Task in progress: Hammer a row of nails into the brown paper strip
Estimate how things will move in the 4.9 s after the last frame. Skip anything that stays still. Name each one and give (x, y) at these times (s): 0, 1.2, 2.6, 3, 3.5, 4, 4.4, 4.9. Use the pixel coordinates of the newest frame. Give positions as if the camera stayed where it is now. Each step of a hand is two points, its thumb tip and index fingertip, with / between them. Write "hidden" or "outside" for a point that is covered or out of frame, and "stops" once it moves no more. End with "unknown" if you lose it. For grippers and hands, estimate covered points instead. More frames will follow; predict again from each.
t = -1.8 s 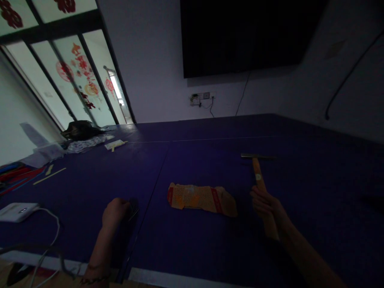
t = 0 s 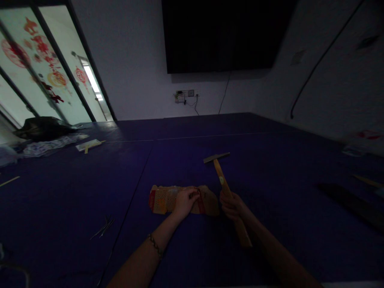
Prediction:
wooden-handled hammer: (227, 192) (221, 212) (217, 217) (229, 198) (240, 181) stops
left hand: (198, 196)/(200, 197) (200, 197)/(201, 198) (200, 199)/(202, 200) (200, 199)/(202, 198) (199, 198)/(201, 199) (200, 203)/(200, 190) (118, 215)/(123, 215) (109, 218)/(104, 228)
right hand: (221, 197)/(224, 197) (223, 239)/(221, 239) (220, 252)/(219, 250) (224, 205)/(228, 217) (232, 185)/(238, 187) (230, 186)/(234, 186) stops

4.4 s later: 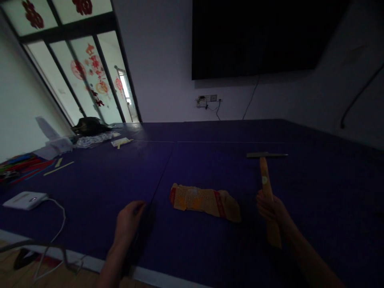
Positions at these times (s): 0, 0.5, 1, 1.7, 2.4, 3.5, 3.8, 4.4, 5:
wooden-handled hammer: (268, 192) (266, 193) (266, 192) (254, 197) (252, 198) (233, 219) (232, 220) (232, 225) (255, 203)
small metal nail: hidden hidden (145, 192) (212, 197) (214, 200) stops
left hand: (145, 205)/(148, 205) (135, 206)/(131, 214) (147, 189)/(146, 193) (211, 198)/(210, 200) (212, 201)/(212, 202) (213, 203)/(216, 203) stops
right hand: (257, 196)/(261, 197) (255, 196)/(259, 198) (256, 197)/(260, 198) (246, 201)/(249, 203) (243, 202)/(248, 204) (232, 251)/(229, 246) (231, 251)/(229, 247) (233, 256)/(230, 252) (247, 215)/(249, 217)

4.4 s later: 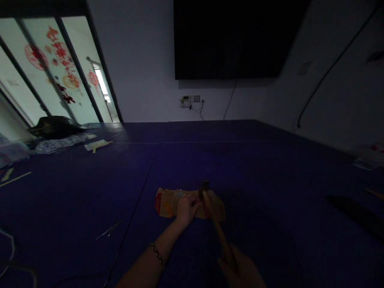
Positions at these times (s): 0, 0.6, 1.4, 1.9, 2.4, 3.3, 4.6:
wooden-handled hammer: (217, 224) (237, 201) (244, 192) (244, 193) (245, 195) (243, 194) (238, 197)
small metal nail: hidden hidden hidden hidden hidden (125, 214) (193, 198)
left hand: (199, 204)/(200, 203) (199, 204)/(200, 204) (197, 202)/(199, 199) (113, 222)/(118, 220) (103, 229)/(110, 230) (124, 215)/(124, 217) (193, 199)/(191, 201)
right hand: (218, 256)/(215, 251) (230, 214)/(232, 215) (239, 193)/(245, 201) (237, 194)/(244, 204) (239, 196)/(244, 204) (235, 194)/(244, 204) (232, 197)/(237, 203)

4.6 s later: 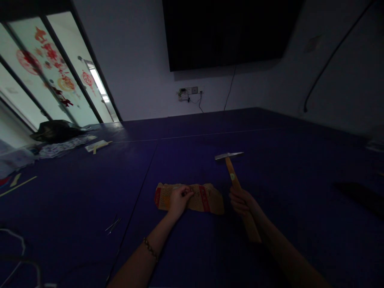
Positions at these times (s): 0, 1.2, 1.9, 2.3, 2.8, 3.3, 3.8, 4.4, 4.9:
wooden-handled hammer: (238, 190) (209, 214) (209, 218) (211, 218) (222, 206) (242, 182) (238, 184) stops
small metal nail: hidden hidden hidden hidden hidden hidden hidden (117, 219) (140, 201)
left hand: (192, 194)/(191, 196) (194, 196)/(195, 197) (194, 197)/(195, 198) (194, 198)/(195, 198) (194, 198)/(195, 197) (162, 202)/(164, 200) (110, 228)/(114, 227) (113, 224)/(116, 227) (141, 201)/(142, 199)
right hand: (231, 191)/(238, 196) (207, 236)/(210, 241) (210, 245)/(210, 247) (208, 244)/(209, 246) (216, 226)/(221, 231) (234, 184)/(240, 192) (230, 186)/(238, 196) stops

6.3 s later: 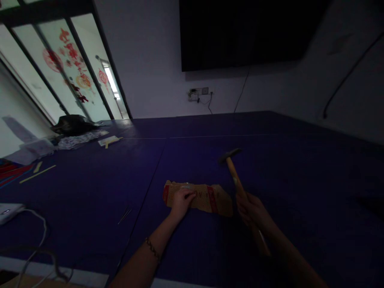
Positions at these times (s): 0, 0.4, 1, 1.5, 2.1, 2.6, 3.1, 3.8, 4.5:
wooden-handled hammer: (242, 193) (214, 215) (212, 213) (211, 218) (246, 187) (248, 189) stops
small metal nail: hidden hidden hidden hidden hidden hidden (124, 207) (185, 188) (188, 193)
left hand: (195, 195)/(196, 195) (195, 197)/(198, 198) (196, 197)/(197, 198) (196, 198)/(198, 198) (190, 193)/(194, 190) (123, 209)/(123, 211) (123, 207)/(121, 211) (185, 188)/(188, 187) (187, 194)/(188, 194)
right hand: (233, 197)/(240, 203) (210, 237)/(215, 244) (212, 243)/(211, 247) (209, 244)/(212, 248) (238, 188)/(244, 196) stops

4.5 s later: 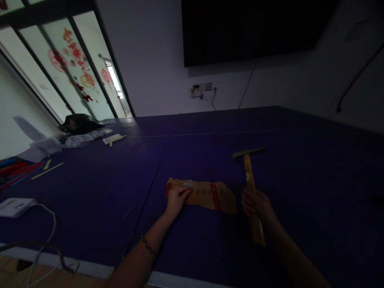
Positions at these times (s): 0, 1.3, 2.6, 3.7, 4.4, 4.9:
wooden-handled hammer: (251, 189) (213, 211) (208, 215) (255, 193) stops
small metal nail: hidden hidden hidden (130, 208) (181, 187) (185, 191)
left hand: (190, 191)/(191, 191) (192, 194)/(194, 194) (192, 195)/(194, 195) (125, 212)/(127, 217) (179, 189)/(179, 190) (184, 191)/(185, 192)
right hand: (242, 187)/(248, 195) (214, 240)/(214, 245) (207, 240)/(209, 246) (247, 193)/(256, 200) (247, 195)/(256, 201) (247, 197)/(255, 203)

